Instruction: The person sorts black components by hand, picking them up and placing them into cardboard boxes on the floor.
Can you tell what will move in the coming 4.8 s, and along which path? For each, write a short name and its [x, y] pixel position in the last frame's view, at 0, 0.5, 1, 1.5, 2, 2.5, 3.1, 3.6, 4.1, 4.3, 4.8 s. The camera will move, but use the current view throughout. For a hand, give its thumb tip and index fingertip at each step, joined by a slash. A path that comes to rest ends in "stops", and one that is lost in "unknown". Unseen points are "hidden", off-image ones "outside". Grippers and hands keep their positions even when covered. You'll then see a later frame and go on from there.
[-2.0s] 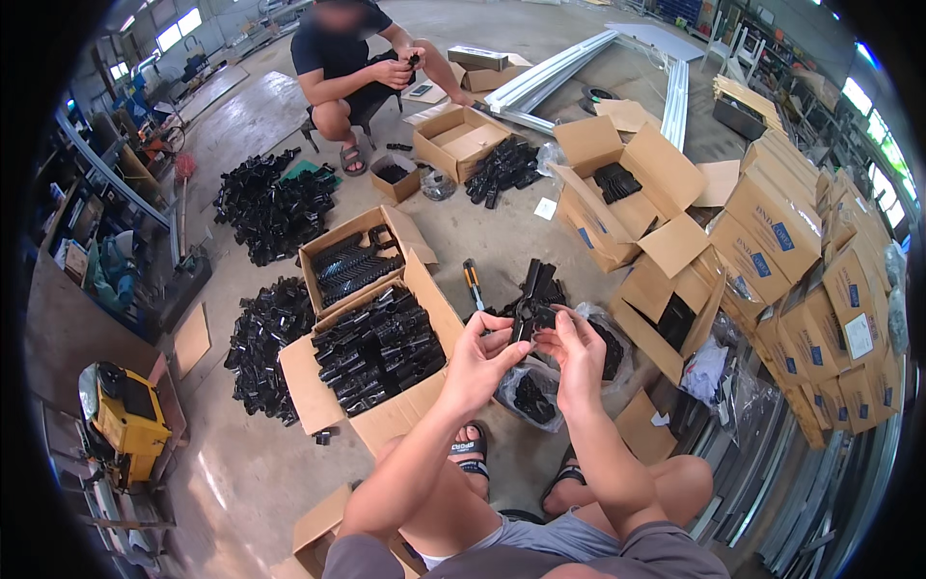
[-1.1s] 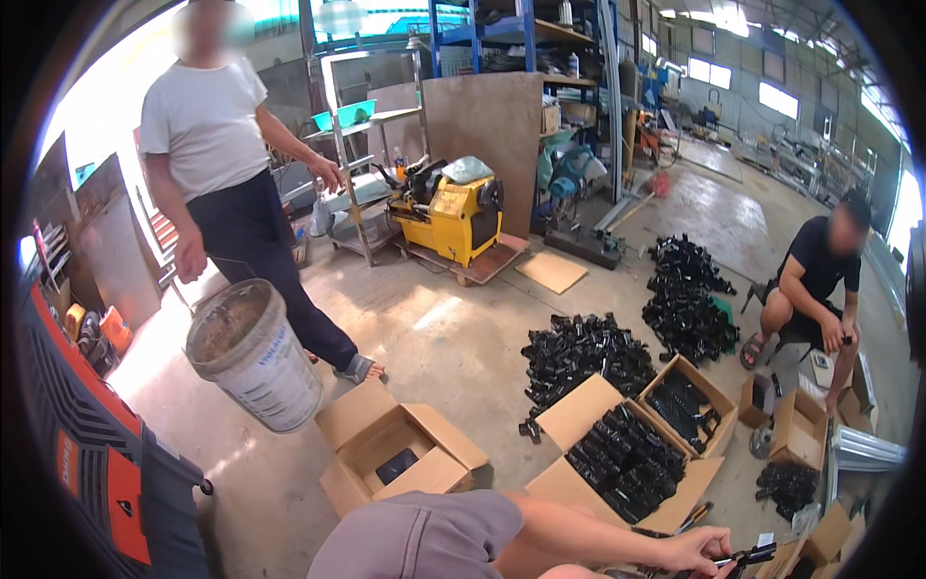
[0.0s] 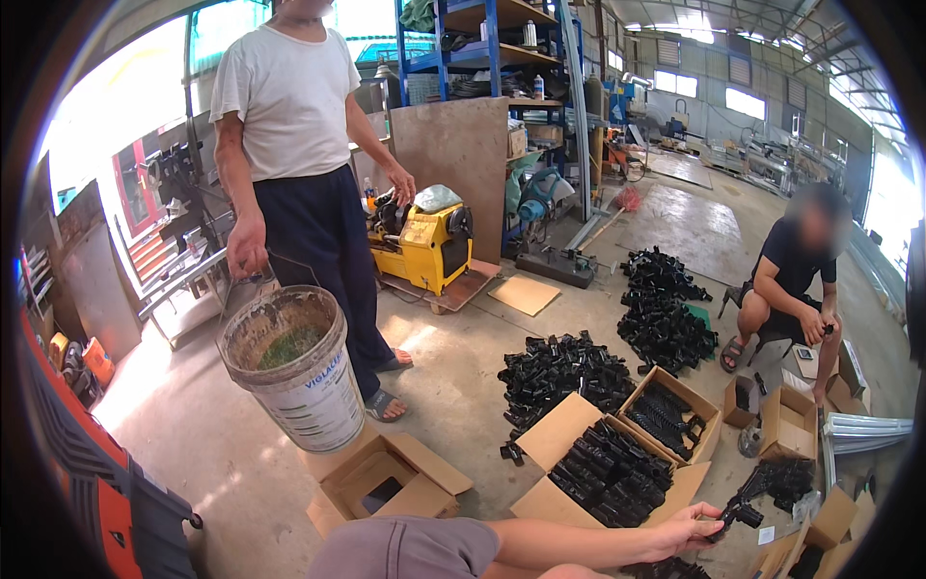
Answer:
black metal pipe joint assembly: [739, 510] [739, 496] [746, 488] [750, 497] [753, 500] stops
right hand: [611, 570]/[614, 574] outside [704, 557]/[715, 550] [724, 525]/[729, 522] [727, 531]/[733, 527] [732, 533]/[736, 530] [727, 534]/[731, 532] stops

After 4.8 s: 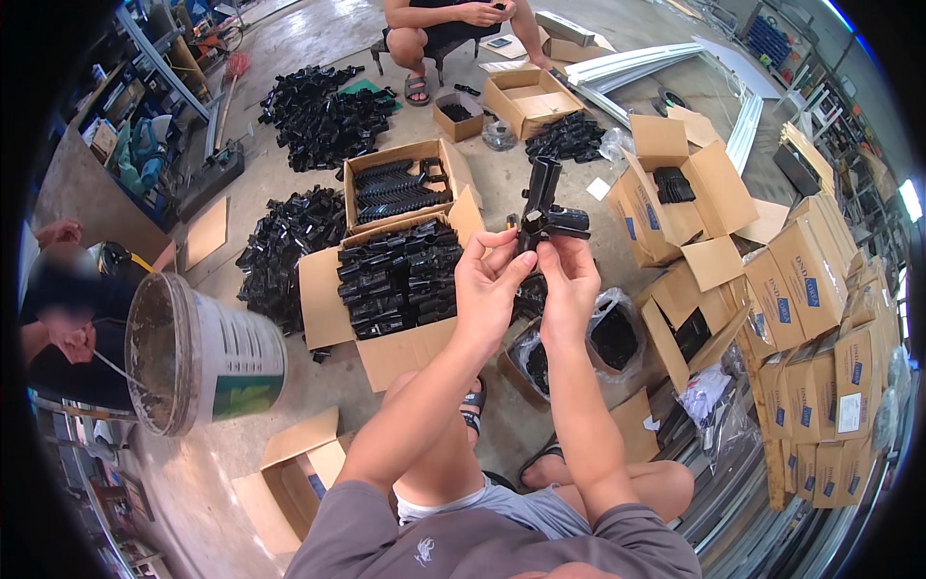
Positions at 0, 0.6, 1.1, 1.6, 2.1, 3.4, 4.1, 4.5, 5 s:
black metal pipe joint assembly: [541, 216] [537, 215] [530, 209] [537, 227] [541, 301] [532, 298] [532, 298] [532, 298] hidden
black metal pipe joint assembly: hidden hidden hidden hidden hidden hidden hidden [702, 321] [614, 295]
left hand: [532, 254]/[515, 238] [528, 254]/[513, 237] [515, 249]/[516, 236] [520, 256]/[510, 241] [534, 261]/[515, 238] [549, 355]/[558, 327] [554, 361]/[561, 333] [578, 365]/[583, 340] [613, 304]/[617, 293]
right hand: [543, 243]/[546, 233] [538, 243]/[546, 234] [532, 249]/[549, 239] [578, 246]/[603, 213] [561, 300]/[550, 309] [680, 348]/[696, 353] [669, 340]/[672, 341] [694, 334]/[699, 336] [618, 316]/[630, 327]

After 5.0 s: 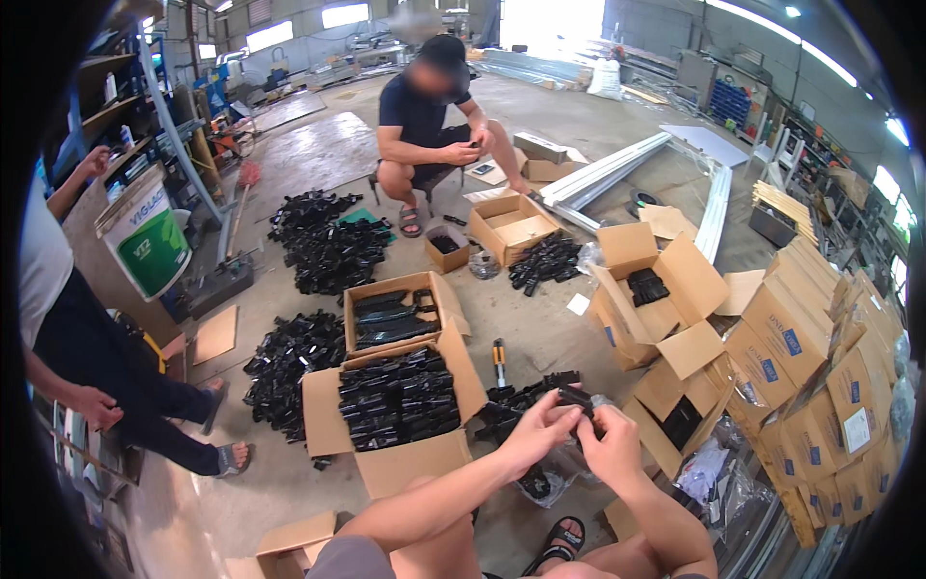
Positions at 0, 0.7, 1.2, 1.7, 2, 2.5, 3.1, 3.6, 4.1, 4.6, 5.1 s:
black metal pipe joint assembly: [579, 404] [581, 421] [594, 433] [598, 423] [593, 424] [583, 425] [552, 421] [529, 438] [532, 436] [545, 440] [553, 451]
left hand: [577, 412]/[583, 402] [573, 444]/[578, 418] [596, 456]/[594, 433] [596, 447]/[603, 429] [591, 447]/[596, 431] [582, 450]/[584, 431] [551, 441]/[548, 421] [519, 460]/[524, 440] [519, 452]/[524, 427] [535, 456]/[536, 431] [541, 466]/[543, 436]
right hand: [583, 422]/[596, 430] [624, 398]/[605, 406] [629, 419]/[627, 410] [624, 418]/[624, 401] [614, 422]/[616, 413] [606, 428]/[608, 420] [636, 408]/[627, 412] [583, 454]/[587, 447] [593, 449]/[597, 445] [597, 425]/[594, 418] [567, 455]/[570, 449]

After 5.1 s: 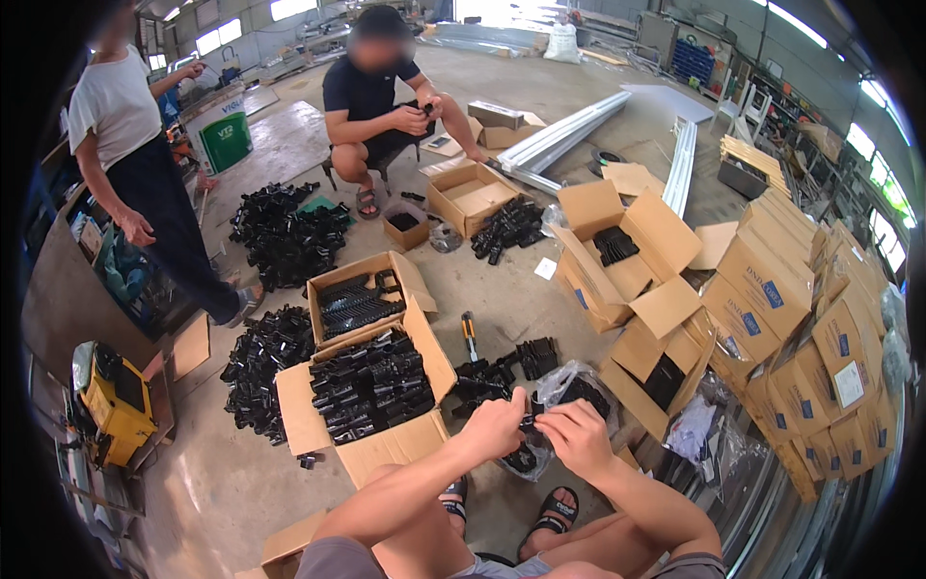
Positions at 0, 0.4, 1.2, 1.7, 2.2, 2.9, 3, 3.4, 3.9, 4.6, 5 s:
black metal pipe joint assembly: [528, 420] [532, 413] [521, 409] [506, 347] [500, 345] [516, 343] [516, 340] [503, 334] [499, 337] [523, 370] [527, 374]
left hand: [519, 436]/[517, 405] [523, 435]/[522, 405] [521, 426]/[513, 399] [501, 358]/[497, 351] [494, 353]/[498, 349] [512, 356]/[509, 348] [513, 354]/[511, 345] [502, 349]/[501, 341] [496, 357]/[494, 344] [526, 399]/[507, 371] [531, 403]/[512, 377]
right hand: [542, 423]/[544, 416] [545, 417]/[546, 409] [560, 406]/[554, 399] [529, 451]/[530, 448] [525, 456]/[525, 451] [524, 461]/[522, 459] [524, 461]/[523, 460] [526, 444]/[525, 439] [539, 348]/[535, 335] [541, 384]/[539, 372] [547, 387]/[546, 378]

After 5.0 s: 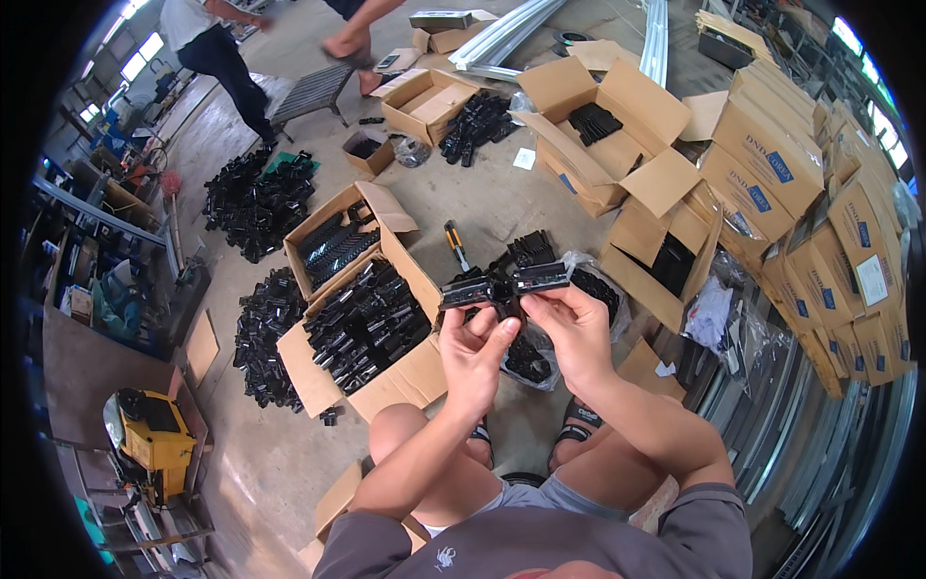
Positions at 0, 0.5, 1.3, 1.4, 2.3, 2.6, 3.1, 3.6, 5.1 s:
black metal pipe joint assembly: [502, 288] [507, 293] [508, 300] [503, 300] [509, 302] [514, 302] [523, 305] [522, 304] [419, 291]
left hand: [514, 321]/[487, 294] [515, 328]/[488, 299] [514, 335]/[491, 306] [509, 335]/[487, 305] [514, 336]/[493, 308] [518, 338]/[497, 306] [526, 337]/[503, 305] [529, 338]/[503, 300] [414, 315]/[408, 277]
right hand: [528, 300]/[526, 288] [528, 306]/[524, 294] [525, 320]/[527, 303] [521, 323]/[524, 308] [529, 322]/[526, 308] [534, 322]/[531, 308] [541, 324]/[539, 309] [544, 320]/[544, 307] [529, 269]/[535, 266]

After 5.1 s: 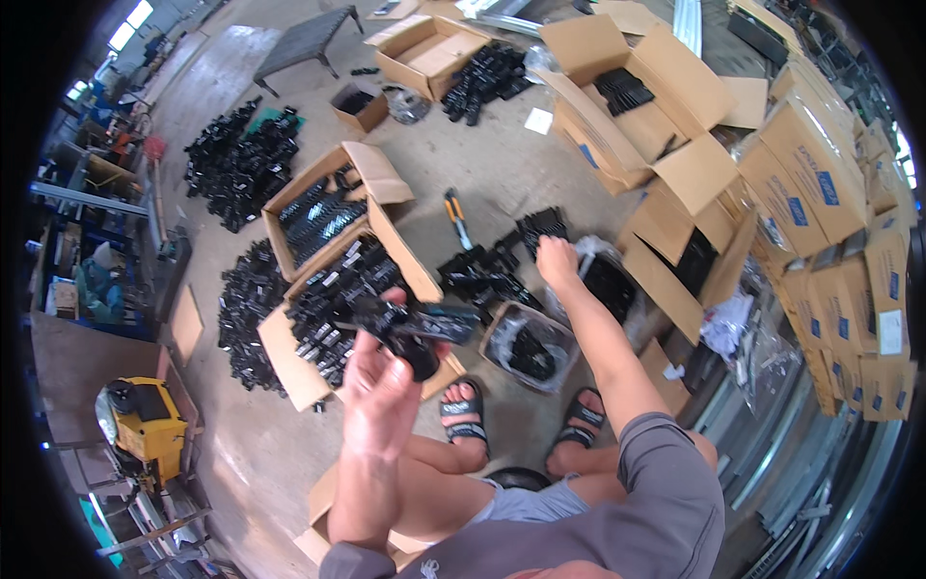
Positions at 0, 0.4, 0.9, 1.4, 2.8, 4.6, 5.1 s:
black metal pipe joint assembly: [409, 327] [431, 328] [433, 351] [513, 358] [541, 402] [571, 381] [553, 390]
black metal clamp half: hidden hidden [543, 200] [561, 352] [571, 382] [607, 370] [589, 374]
left hand: [403, 368]/[394, 301] [434, 357]/[433, 311] [471, 363]/[457, 326] [540, 383]/[540, 339] [565, 419]/[554, 390] [547, 376]/[557, 378] [570, 411]/[562, 383]
right hand: [534, 250]/[540, 247] [535, 240]/[542, 239] [554, 210]/[553, 205] [580, 392]/[577, 339] [583, 397]/[572, 363] [620, 368]/[613, 342] [602, 383]/[595, 353]

